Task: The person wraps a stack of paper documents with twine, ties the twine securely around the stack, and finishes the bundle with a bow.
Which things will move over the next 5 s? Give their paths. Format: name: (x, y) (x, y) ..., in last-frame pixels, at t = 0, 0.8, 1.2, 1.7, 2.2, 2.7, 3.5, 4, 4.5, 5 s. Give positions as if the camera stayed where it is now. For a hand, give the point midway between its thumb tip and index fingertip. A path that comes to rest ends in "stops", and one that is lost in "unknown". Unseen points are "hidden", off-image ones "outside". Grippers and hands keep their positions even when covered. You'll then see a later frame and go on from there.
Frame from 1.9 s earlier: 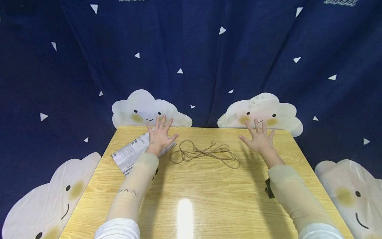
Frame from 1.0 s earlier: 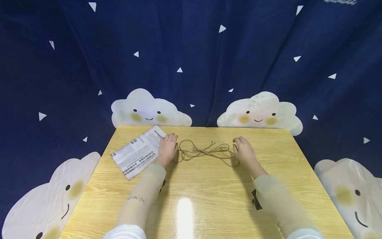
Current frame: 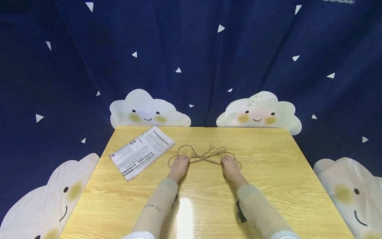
brown twine: (204, 158) (204, 158) (202, 159) (206, 161) (207, 160) (206, 159) (207, 165) (207, 165) (208, 162) (209, 161)
left hand: (190, 162) (172, 155) (161, 154) (154, 155) (159, 154) (192, 158) (193, 164) (180, 161) (169, 157) (163, 158)
right hand: (224, 164) (236, 161) (249, 162) (267, 168) (265, 165) (224, 159) (224, 167) (237, 166) (254, 165) (267, 163)

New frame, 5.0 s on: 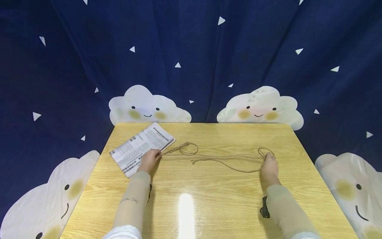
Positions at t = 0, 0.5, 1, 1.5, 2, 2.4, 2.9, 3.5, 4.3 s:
brown twine: (210, 157) (213, 159) (212, 162) (212, 163) (213, 163) (214, 163) (214, 163) (214, 172) (211, 165)
left hand: (163, 155) (160, 154) (160, 158) (185, 156) (182, 160) (177, 159) (179, 158) (182, 170) (168, 166)
right hand: (268, 159) (274, 148) (253, 176) (242, 170) (251, 169) (266, 164) (263, 159) (251, 174) (249, 164)

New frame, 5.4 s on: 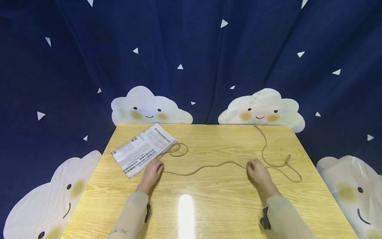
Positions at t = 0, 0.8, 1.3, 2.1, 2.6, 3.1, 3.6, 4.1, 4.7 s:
folded newspaper stack: (144, 150) (144, 150) (144, 150) (144, 149) (143, 152) (144, 153) (143, 153) (136, 156) (134, 153)
left hand: (165, 165) (127, 172) (131, 174) (128, 175) (136, 179) (122, 169) (120, 168) (113, 172) (115, 161)
right hand: (248, 166) (211, 152) (188, 149) (156, 169) (155, 172) (154, 171) (153, 173) (155, 171) (154, 169)

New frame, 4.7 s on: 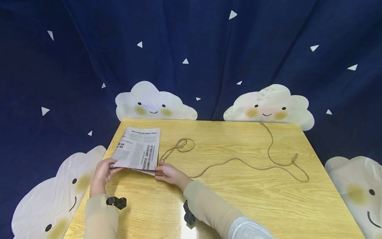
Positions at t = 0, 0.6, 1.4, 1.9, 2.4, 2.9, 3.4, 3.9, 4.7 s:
folded newspaper stack: (138, 149) (148, 141) (191, 147) (219, 155) (231, 163) (234, 164) (233, 163) (233, 163) (220, 158)
left hand: (120, 158) (131, 156) (176, 163) (203, 170) (217, 179) (221, 178) (219, 177) (218, 168) (204, 165)
right hand: (158, 166) (170, 156) (214, 161) (242, 170) (255, 180) (260, 179) (258, 177) (253, 169) (238, 165)

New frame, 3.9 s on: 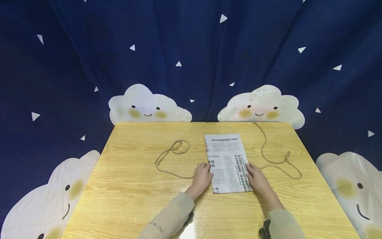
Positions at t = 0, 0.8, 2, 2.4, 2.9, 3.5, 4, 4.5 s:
folded newspaper stack: (227, 163) (215, 159) (207, 159) stops
brown twine: (261, 167) (261, 167) (183, 170) (184, 171) (184, 161) (197, 142) (214, 151) (213, 155)
left hand: (213, 169) (199, 165) (161, 153) (157, 157) (167, 145) (193, 132) (209, 148) (176, 153)
right hand: (248, 168) (232, 165) (225, 165) stops

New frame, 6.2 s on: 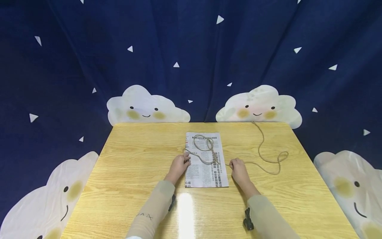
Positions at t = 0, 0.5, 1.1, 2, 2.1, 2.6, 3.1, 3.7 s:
brown twine: (212, 158) (211, 159) (211, 159) (222, 151) (225, 150) (234, 149) (236, 155) (239, 157)
right hand: (233, 166) (235, 166) (221, 160) (235, 149) (242, 145) (252, 143) (250, 152) (263, 154)

